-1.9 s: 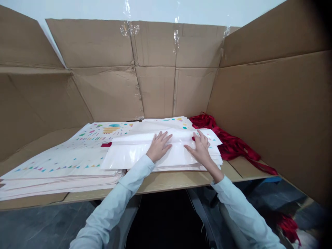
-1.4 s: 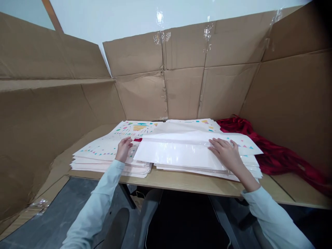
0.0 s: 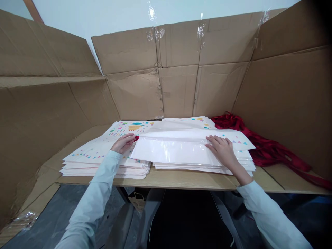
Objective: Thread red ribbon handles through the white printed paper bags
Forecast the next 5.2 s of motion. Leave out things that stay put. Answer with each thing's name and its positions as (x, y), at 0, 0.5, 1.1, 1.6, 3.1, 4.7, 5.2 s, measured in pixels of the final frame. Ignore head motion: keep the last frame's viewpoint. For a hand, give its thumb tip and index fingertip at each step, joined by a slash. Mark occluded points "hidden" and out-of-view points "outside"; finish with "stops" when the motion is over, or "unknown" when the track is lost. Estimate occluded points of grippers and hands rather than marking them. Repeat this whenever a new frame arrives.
left hand: (136, 137)/(134, 134) (136, 144)/(138, 137) (137, 141)/(138, 142) (131, 135)/(133, 131) (135, 143)/(133, 141) unknown

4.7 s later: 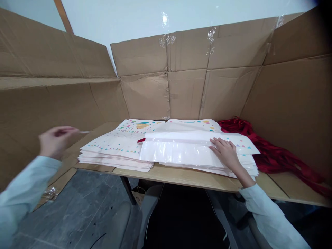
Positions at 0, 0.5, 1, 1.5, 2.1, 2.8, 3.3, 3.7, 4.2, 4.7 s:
white printed paper bag: (189, 146) (186, 145) (187, 144) (187, 145) (184, 145) (180, 145) stops
right hand: (211, 145)/(210, 141) (211, 144)/(211, 141) (222, 139)/(224, 136) (226, 139)/(228, 139) (225, 140)/(227, 140) (229, 142)/(232, 140) (227, 141)/(230, 140) (223, 140)/(228, 141) (221, 150)/(217, 138) (221, 150)/(217, 138)

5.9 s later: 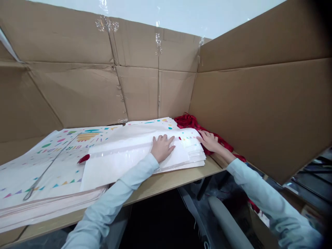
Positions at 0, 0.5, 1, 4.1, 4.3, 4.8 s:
white printed paper bag: (134, 152) (131, 153) (129, 152) (152, 147) stops
red ribbon: hidden hidden (217, 142) (155, 144) (159, 118) (154, 129)
left hand: (175, 146)/(175, 138) (181, 147)/(182, 139) (181, 148)/(181, 138) (112, 109)/(111, 103) (102, 110)/(101, 106) (118, 112)/(119, 110)
right hand: (196, 138)/(197, 133) (206, 143)/(207, 142) (211, 141)/(210, 142) (139, 128)/(143, 129) unknown

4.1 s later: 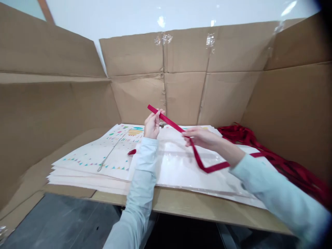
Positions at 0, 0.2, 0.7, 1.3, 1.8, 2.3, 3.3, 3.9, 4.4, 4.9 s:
red ribbon: (197, 158) (204, 127) (197, 139) (190, 156) (182, 141) (197, 167) (207, 168) (207, 172) (209, 170) (208, 169)
long thin metal threading rod: (113, 148) (113, 148) (113, 148) (109, 147) (116, 145) (215, 103) (297, 145) (298, 154) (303, 152) (284, 145)
left hand: (159, 113)/(158, 108) (150, 114)/(150, 110) (162, 116)/(164, 115) (183, 128)/(186, 134) (187, 129)/(186, 127) (187, 126)/(186, 133) (198, 129)/(198, 128) (196, 130)/(190, 118) (198, 131)/(194, 128) (198, 134)/(197, 133)

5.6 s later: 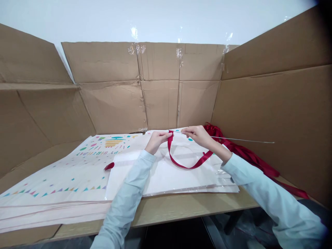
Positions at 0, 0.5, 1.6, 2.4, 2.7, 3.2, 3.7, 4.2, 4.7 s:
white printed paper bag: (161, 167) (161, 167) (161, 167) (139, 169) (138, 170) (136, 170) stops
red ribbon: (188, 168) (195, 174) (207, 176) (218, 191) (215, 189) (214, 190) (214, 191) (214, 190) (211, 188)
long thin metal threading rod: (226, 138) (232, 140) (260, 160) (254, 153) (248, 150) (249, 150) (249, 149) (251, 150) (234, 151)
left hand: (174, 134)/(174, 136) (180, 137)/(179, 139) (193, 152)/(192, 140) (174, 168)/(174, 157) (174, 168)/(174, 157) (172, 166)/(174, 158) (173, 167)/(175, 159) (175, 164)/(178, 160) (176, 163)/(177, 159)
right hand: (183, 132)/(181, 135) (182, 135)/(178, 136) (190, 140)/(194, 140) (192, 162)/(196, 162) (187, 162)/(190, 162) unknown

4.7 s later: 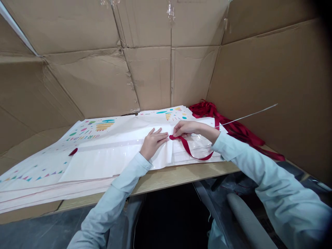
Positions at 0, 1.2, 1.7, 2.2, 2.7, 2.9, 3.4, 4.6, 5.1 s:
white printed paper bag: (122, 149) (120, 149) (117, 150) (118, 149) (116, 151) (116, 151) (118, 151) (138, 142) (136, 144)
red ribbon: (74, 151) (74, 151) (74, 151) (74, 151) (74, 151) (74, 151) (74, 151) (74, 151) (80, 158)
red ribbon: (201, 159) (201, 148) (198, 143) (210, 136) (196, 137) (199, 136) (214, 137) (208, 138) (208, 138)
long thin metal threading rod: (226, 123) (209, 136) (206, 132) (176, 128) (180, 131) (184, 129) (176, 133) hidden hidden
left hand: (168, 140)/(169, 136) (165, 143)/(173, 139) (172, 152)/(176, 139) (173, 151)/(176, 139) (173, 151)/(175, 137) (173, 151)/(176, 137) (174, 150)/(176, 136) (99, 140)/(94, 133) (74, 152)/(70, 154)
right hand: (175, 137)/(176, 138) (221, 134)/(220, 134) (220, 128)/(217, 129) (176, 132)/(176, 134) (189, 127)/(189, 129) (197, 125)/(197, 126) (180, 130)/(178, 133) (175, 142)/(178, 131) (172, 133)/(177, 122)

